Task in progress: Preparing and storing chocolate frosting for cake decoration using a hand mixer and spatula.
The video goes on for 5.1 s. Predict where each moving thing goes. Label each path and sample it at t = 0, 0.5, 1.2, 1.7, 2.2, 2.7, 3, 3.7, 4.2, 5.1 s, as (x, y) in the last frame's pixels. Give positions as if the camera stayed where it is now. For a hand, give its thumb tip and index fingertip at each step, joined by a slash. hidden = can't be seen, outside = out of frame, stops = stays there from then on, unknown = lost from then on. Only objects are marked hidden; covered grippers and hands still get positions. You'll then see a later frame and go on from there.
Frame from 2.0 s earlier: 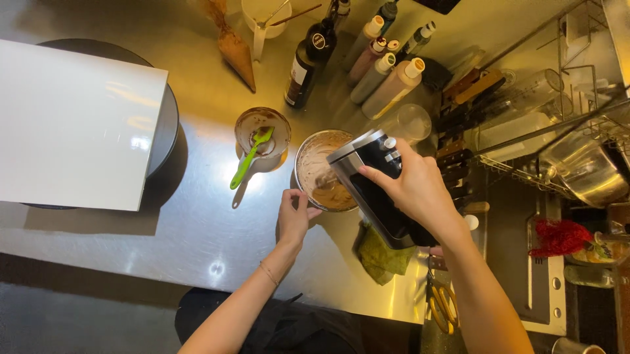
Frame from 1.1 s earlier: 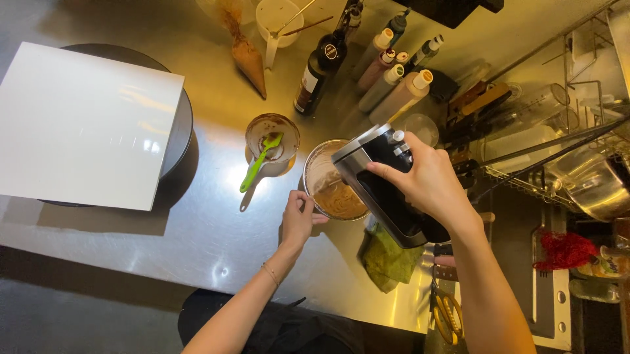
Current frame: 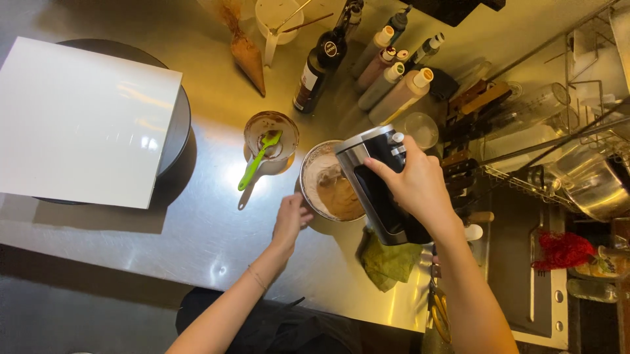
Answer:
black and silver hand mixer: (384, 183) (370, 172) (374, 184) (373, 184) (396, 204) (370, 179) (375, 187) (371, 180) (403, 197) (387, 185)
steel bowl of chocolate frosting: (335, 181) (327, 178) (329, 181) (328, 182) (330, 183) (328, 183) (327, 181) (324, 182) (329, 180) (327, 169)
left hand: (298, 196)/(302, 198) (312, 206)/(309, 207) (303, 201)/(316, 211) (297, 203)/(309, 207) (281, 205)/(294, 207) (283, 191)/(296, 192) (279, 189)/(293, 187) (288, 203)/(329, 209) (282, 212)/(308, 215) (263, 181)/(294, 180)
right hand: (368, 160)/(392, 144) (358, 146)/(386, 142) (361, 161)/(389, 150) (360, 161)/(384, 143) (380, 185)/(406, 167) (357, 156)/(382, 141) (359, 170)/(385, 150) (354, 158)/(379, 144) (387, 177)/(414, 153) (371, 170)/(395, 143)

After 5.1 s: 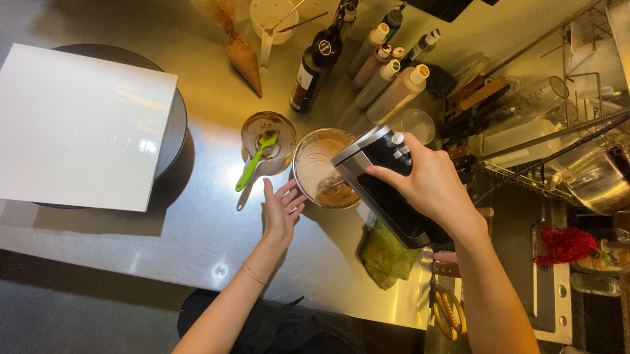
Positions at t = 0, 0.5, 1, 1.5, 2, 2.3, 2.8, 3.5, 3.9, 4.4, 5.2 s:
black and silver hand mixer: (387, 185) (375, 161) (389, 160) (402, 177) (397, 170) (381, 165) (382, 176) (393, 204) (397, 204) (395, 205) (385, 175)
steel bowl of chocolate frosting: (328, 169) (330, 165) (335, 170) (336, 171) (335, 170) (335, 171) (335, 182) stops
left hand: (264, 181)/(295, 181) (316, 193)/(314, 197) (312, 192)/(308, 195) (308, 189)/(305, 193) (309, 189)/(306, 192) (314, 193)/(311, 196) (295, 179)/(298, 181) (315, 216)/(310, 216) (314, 217)/(310, 216) (314, 215)/(310, 215) (309, 207)/(303, 206)
right hand: (370, 170)/(395, 142) (364, 135)/(391, 128) (372, 135)/(395, 121) (381, 159)/(398, 144) (420, 116)/(404, 148) (372, 147)/(377, 124) (371, 155)/(385, 136) (379, 194)/(391, 159) (424, 171)/(399, 160) (405, 187)/(393, 166) (381, 150)/(393, 140)

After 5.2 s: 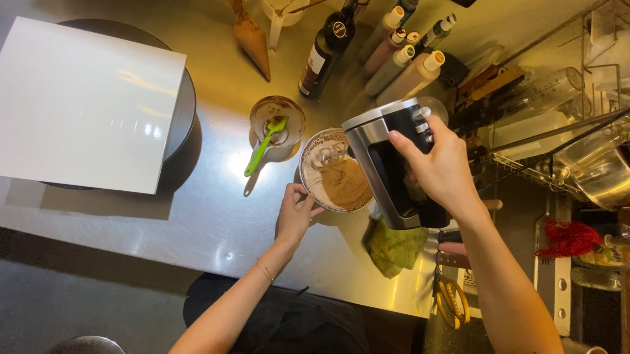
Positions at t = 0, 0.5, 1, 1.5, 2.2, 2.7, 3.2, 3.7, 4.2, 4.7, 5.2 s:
black and silver hand mixer: (396, 162) (407, 192) (468, 178) (399, 179) (384, 162) (388, 195) (409, 179) (415, 184) (420, 188) (429, 190) (459, 189)
left hand: (312, 194)/(306, 193) (311, 196)/(305, 194) (308, 195)/(303, 192) (310, 194)/(305, 191) (312, 194)/(305, 192) (309, 193)/(302, 189) (311, 199)/(310, 198) (303, 205)/(304, 198) (450, 133)/(423, 121) (425, 145)/(415, 132) (333, 164)/(354, 173)
right hand: (394, 136)/(405, 126) (400, 176)/(414, 149) (482, 161)/(495, 152) (410, 143)/(416, 127) (376, 137)/(399, 119) (374, 191)/(390, 151) (413, 146)/(412, 128) (432, 137)/(411, 131) (447, 131)/(424, 165) (451, 129)/(412, 141) (479, 147)/(458, 143)

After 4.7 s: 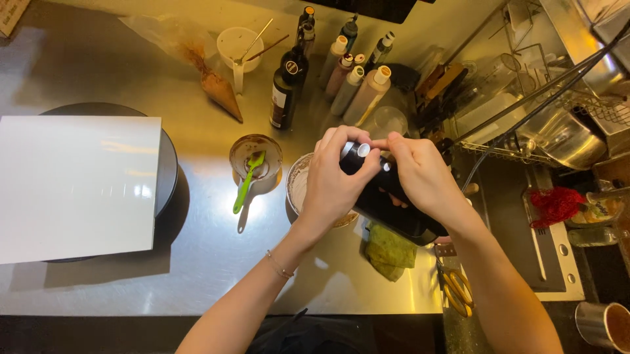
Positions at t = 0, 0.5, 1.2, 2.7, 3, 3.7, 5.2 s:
black and silver hand mixer: (386, 192) (410, 185) (433, 199) outside outside hidden hidden
metal mixer beater: hidden hidden hidden hidden (250, 169) outside outside
metal mixer beater: hidden hidden hidden hidden (258, 126) (177, 138) (179, 158)
white square cake board: (79, 187) (79, 187) (79, 187) (79, 187) (79, 187) (79, 187) (109, 172)
left hand: (374, 153)/(363, 144) (308, 186)/(329, 190) (359, 173)/(371, 166) unknown
right hand: (393, 134)/(366, 151) (419, 145)/(404, 144) (445, 172)/(442, 160) outside (363, 80)/(350, 97) (190, 190)/(183, 199) (172, 211)/(172, 210)

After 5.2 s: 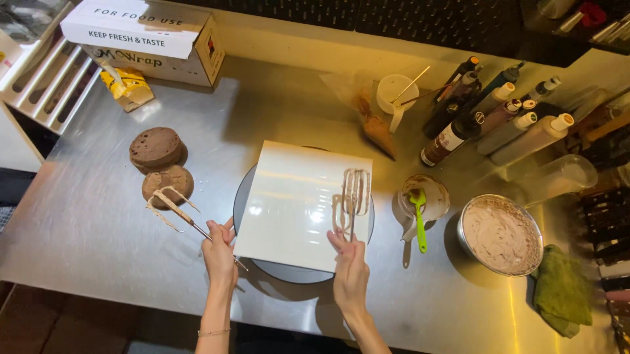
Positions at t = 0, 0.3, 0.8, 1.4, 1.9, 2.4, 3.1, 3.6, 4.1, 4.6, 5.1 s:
metal mixer beater: (182, 214) (177, 201) (131, 181) (219, 158) (280, 180) (274, 184) (301, 173) (357, 175) (348, 171) (351, 163) (335, 161)
metal mixer beater: (355, 199) (311, 175) (300, 185) (289, 189) (347, 202) (340, 195) (325, 184) (369, 178) (360, 175) (362, 166) (348, 163)
left hand: (207, 223)/(226, 240) (197, 215)/(213, 238) (135, 220)/(154, 216) (174, 188)/(196, 194) (242, 195)/(246, 188) (240, 196)/(240, 190) (284, 217)/(298, 219) (278, 203)/(275, 169) (272, 211)/(281, 193) (266, 230)/(264, 193) (267, 188)/(280, 161)
right hand: (349, 244)/(342, 242) (330, 217)/(330, 211) (310, 223)/(313, 215) (300, 227)/(305, 220) (342, 253)/(348, 243) (343, 245)/(344, 237) (311, 230)/(297, 230) (347, 215)/(337, 220) (345, 213)/(335, 218) (346, 205)/(336, 211) (340, 202)/(332, 208)

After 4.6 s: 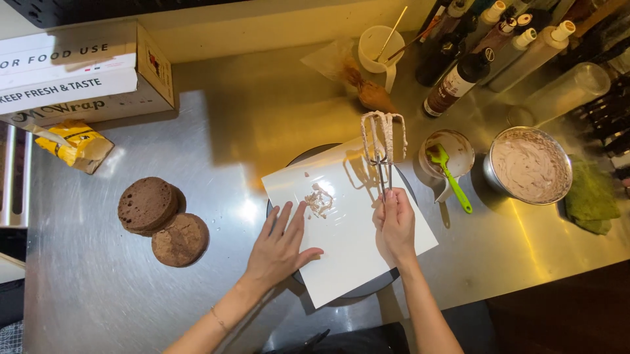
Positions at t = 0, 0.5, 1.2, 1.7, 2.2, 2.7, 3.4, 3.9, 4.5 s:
metal mixer beater: (377, 146) (359, 149) (357, 144) (373, 147) (233, 216) (264, 208) (282, 186) (315, 197) (280, 208)
metal mixer beater: (391, 146) (374, 147) (372, 142) (390, 146) (362, 189) (350, 198) (367, 194) (399, 210) (357, 196)
left hand: (320, 253)/(299, 215) (303, 210)/(300, 173) (289, 207)/(302, 189) (299, 215)/(302, 206) (265, 254)/(286, 261) (298, 246)/(287, 263) (262, 233)/(275, 225) (274, 226)/(282, 215) (284, 278)/(277, 259)
right hand: (390, 193)/(380, 202) (383, 192)/(374, 201) (382, 188)/(373, 196) (388, 196)/(378, 205) (389, 236)/(384, 228) (381, 242)/(379, 229) (394, 247)/(396, 235) (423, 269)/(417, 255) (401, 233)/(399, 229)

